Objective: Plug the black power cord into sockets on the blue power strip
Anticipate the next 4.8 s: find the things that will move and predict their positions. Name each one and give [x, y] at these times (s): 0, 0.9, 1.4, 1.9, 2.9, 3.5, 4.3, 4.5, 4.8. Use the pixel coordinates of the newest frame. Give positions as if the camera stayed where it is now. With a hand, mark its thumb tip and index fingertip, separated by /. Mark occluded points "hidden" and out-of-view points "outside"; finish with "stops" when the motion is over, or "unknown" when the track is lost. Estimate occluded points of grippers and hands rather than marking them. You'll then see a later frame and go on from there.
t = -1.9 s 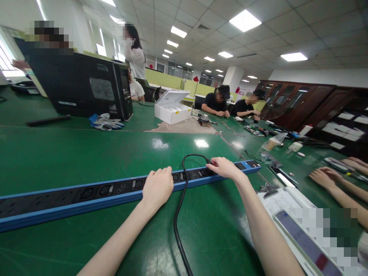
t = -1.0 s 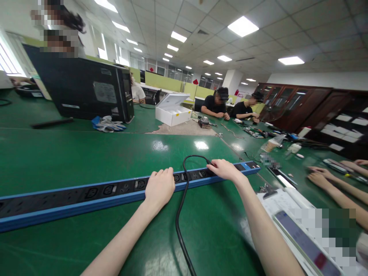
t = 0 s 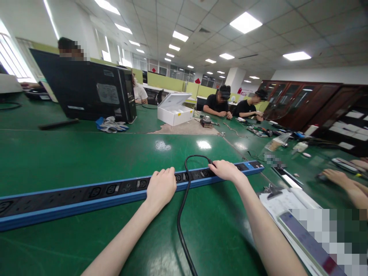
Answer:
black power cord: [183, 204] [183, 204] [184, 203] [184, 205] [184, 201] [204, 205] [203, 209] [205, 210] [229, 214]
right hand: [209, 165]/[214, 169] [209, 166]/[215, 170] [209, 165]/[215, 171] [208, 166]/[214, 170] [215, 158]/[220, 166] [230, 163]/[231, 164] [230, 161]/[234, 163] [234, 161]/[237, 158] [244, 155]/[243, 150]

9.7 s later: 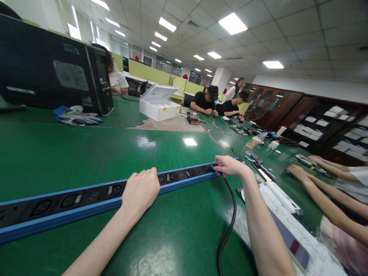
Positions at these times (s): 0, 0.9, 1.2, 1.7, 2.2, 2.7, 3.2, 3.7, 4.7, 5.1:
black power cord: [234, 217] [250, 213] [250, 216] [248, 217] [247, 219] [246, 220] [252, 195] [251, 208] [248, 221] [249, 216]
right hand: [215, 169]/[216, 167] [237, 159]/[240, 159] [235, 162]/[237, 161] [234, 162]/[235, 161] [233, 163]/[234, 161] stops

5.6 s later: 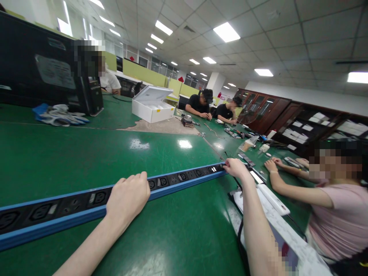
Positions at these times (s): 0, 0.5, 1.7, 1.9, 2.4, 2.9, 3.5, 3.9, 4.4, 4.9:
black power cord: [241, 223] [240, 226] [247, 198] [242, 219] [240, 218] [252, 204] stops
right hand: [225, 166]/[227, 167] [224, 166]/[227, 166] [234, 163]/[236, 164] [231, 164]/[233, 164] stops

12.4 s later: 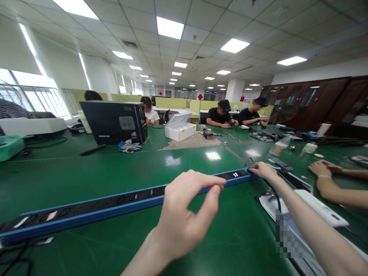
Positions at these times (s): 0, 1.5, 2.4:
black power cord: hidden [279, 208] [267, 206]
left hand: [208, 196]/[215, 182] [197, 193]/[192, 179] [196, 190]/[191, 178]

